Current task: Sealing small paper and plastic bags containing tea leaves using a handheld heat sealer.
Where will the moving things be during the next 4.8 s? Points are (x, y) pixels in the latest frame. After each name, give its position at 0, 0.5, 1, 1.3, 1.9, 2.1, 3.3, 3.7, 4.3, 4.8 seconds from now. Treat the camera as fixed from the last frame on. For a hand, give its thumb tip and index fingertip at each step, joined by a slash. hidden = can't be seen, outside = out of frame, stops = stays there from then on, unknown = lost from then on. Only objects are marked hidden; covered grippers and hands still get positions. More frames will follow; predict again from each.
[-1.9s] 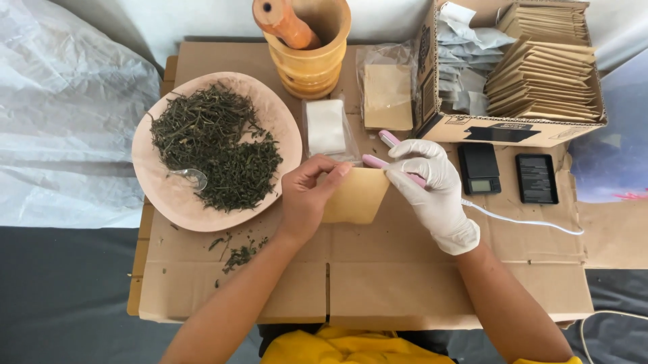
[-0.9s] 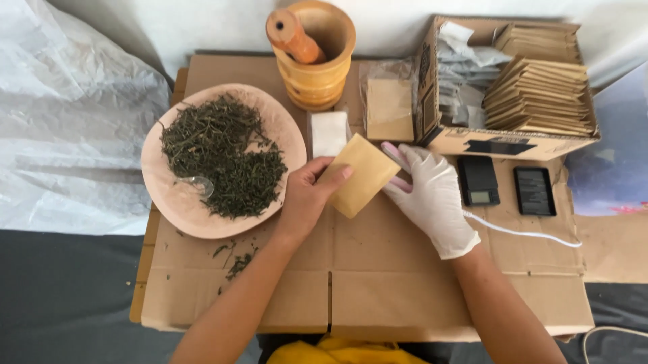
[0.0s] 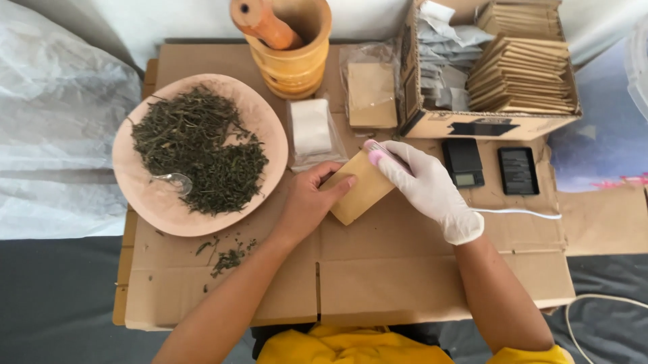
kraft paper pouch: (359, 188) (361, 203) (374, 207) (370, 201) (360, 199) (364, 207) (363, 218) (363, 217) (341, 206) (335, 199)
pink handheld heat sealer: (393, 164) (383, 177) (396, 164) (398, 162) (395, 177) (387, 180) (381, 181) (383, 183) (393, 184) (394, 182)
left hand: (357, 180)/(354, 173) (368, 187)/(361, 197) (367, 196)/(362, 213) (372, 190)/(369, 202) (362, 181)/(358, 193) (364, 190)/(358, 204) (353, 185)/(354, 200) (351, 183)/(351, 203) (328, 175)/(332, 189) (318, 169)/(322, 182)
right hand: (365, 157)/(367, 140) (359, 170)/(364, 165) (372, 151)/(374, 154) (377, 147)/(371, 154) (374, 159)/(367, 178) (365, 171)/(360, 176) (356, 178)/(364, 177) (359, 182)/(364, 175) (369, 175)/(370, 184) (374, 171)/(373, 183)

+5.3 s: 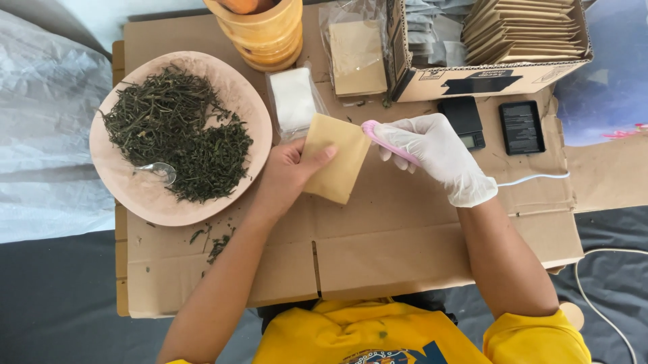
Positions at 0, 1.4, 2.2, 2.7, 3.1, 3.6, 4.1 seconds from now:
kraft paper pouch: (337, 159) (379, 172) (376, 170) stops
pink handheld heat sealer: (393, 144) (391, 147) (383, 141) (383, 137) (384, 136) (384, 135) (397, 118)
left hand: (339, 149)/(336, 149) (383, 150)/(371, 173) (366, 152)/(368, 170) (362, 157)/(360, 181) stops
right hand: (370, 132)/(369, 142) (366, 129)/(367, 143) (363, 140)/(366, 135) (364, 131)/(363, 128) (365, 129)/(361, 127) (364, 129)/(360, 122) (384, 101)/(377, 112)

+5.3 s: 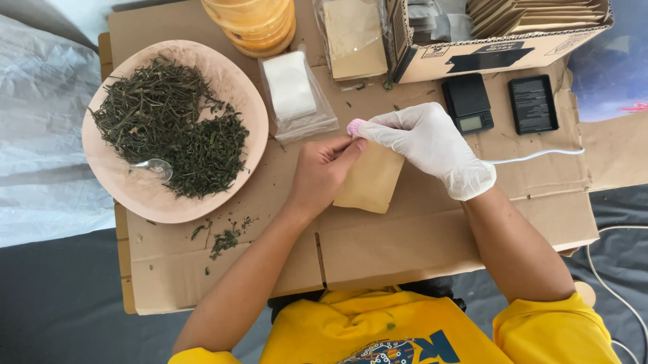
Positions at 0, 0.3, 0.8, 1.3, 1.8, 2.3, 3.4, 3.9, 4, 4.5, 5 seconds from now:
kraft paper pouch: (369, 174) (369, 176) (369, 178) (360, 177) (340, 171) (332, 168) (319, 126) (481, 62) (544, 26) (554, 11) (552, 13)
pink handheld heat sealer: (379, 135) (377, 137) (378, 138) (382, 139) (390, 139) (396, 138) (380, 154) (399, 155) stops
left hand: (357, 146)/(361, 162) (353, 146)/(355, 169) (351, 147)/(356, 173) (341, 142)/(344, 165) (322, 138)/(326, 156) (306, 132)/(315, 146) (296, 126)/(313, 138) (454, 60)/(459, 52) (489, 27)/(486, 43) outside/(519, 0) (504, 18)/(510, 18)
right hand: (351, 131)/(356, 126) (355, 133)/(360, 127) (355, 138)/(357, 128) (356, 139)/(359, 127) (360, 141)/(367, 145) (367, 138)/(378, 153) (346, 164)/(344, 130) (505, 64)/(518, 57) (570, 15)/(599, 9) outside outside/(637, 33)

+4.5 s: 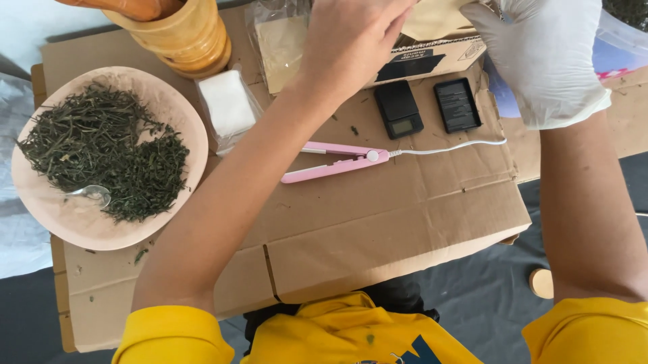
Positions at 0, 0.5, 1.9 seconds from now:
kraft paper pouch: (437, 18) (444, 21) (435, 36)
left hand: (399, 4)/(404, 11) (408, 27)/(412, 27) (395, 37)/(399, 38)
right hand: (460, 2)/(517, 3) (552, 14)/(510, 34) (512, 47)/(478, 51)

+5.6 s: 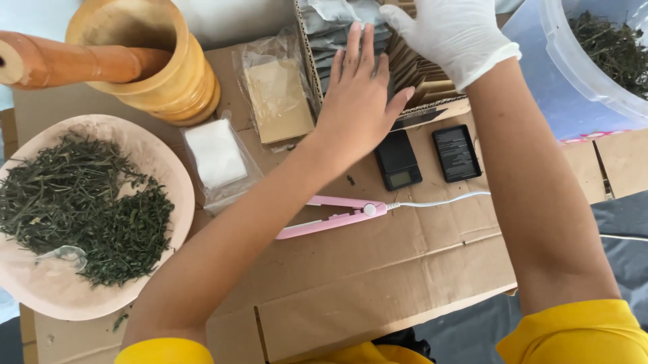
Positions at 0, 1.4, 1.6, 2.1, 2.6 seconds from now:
pink handheld heat sealer: (333, 214) (333, 214) (333, 214) (304, 211) (294, 181)
white filled tea bag with string: hidden (391, 22) (344, 116) (231, 213) (264, 218)
left hand: (410, 89)/(385, 50) (354, 145)/(359, 129) (338, 165)/(335, 135) (214, 202)/(216, 192) (252, 204)/(251, 196)

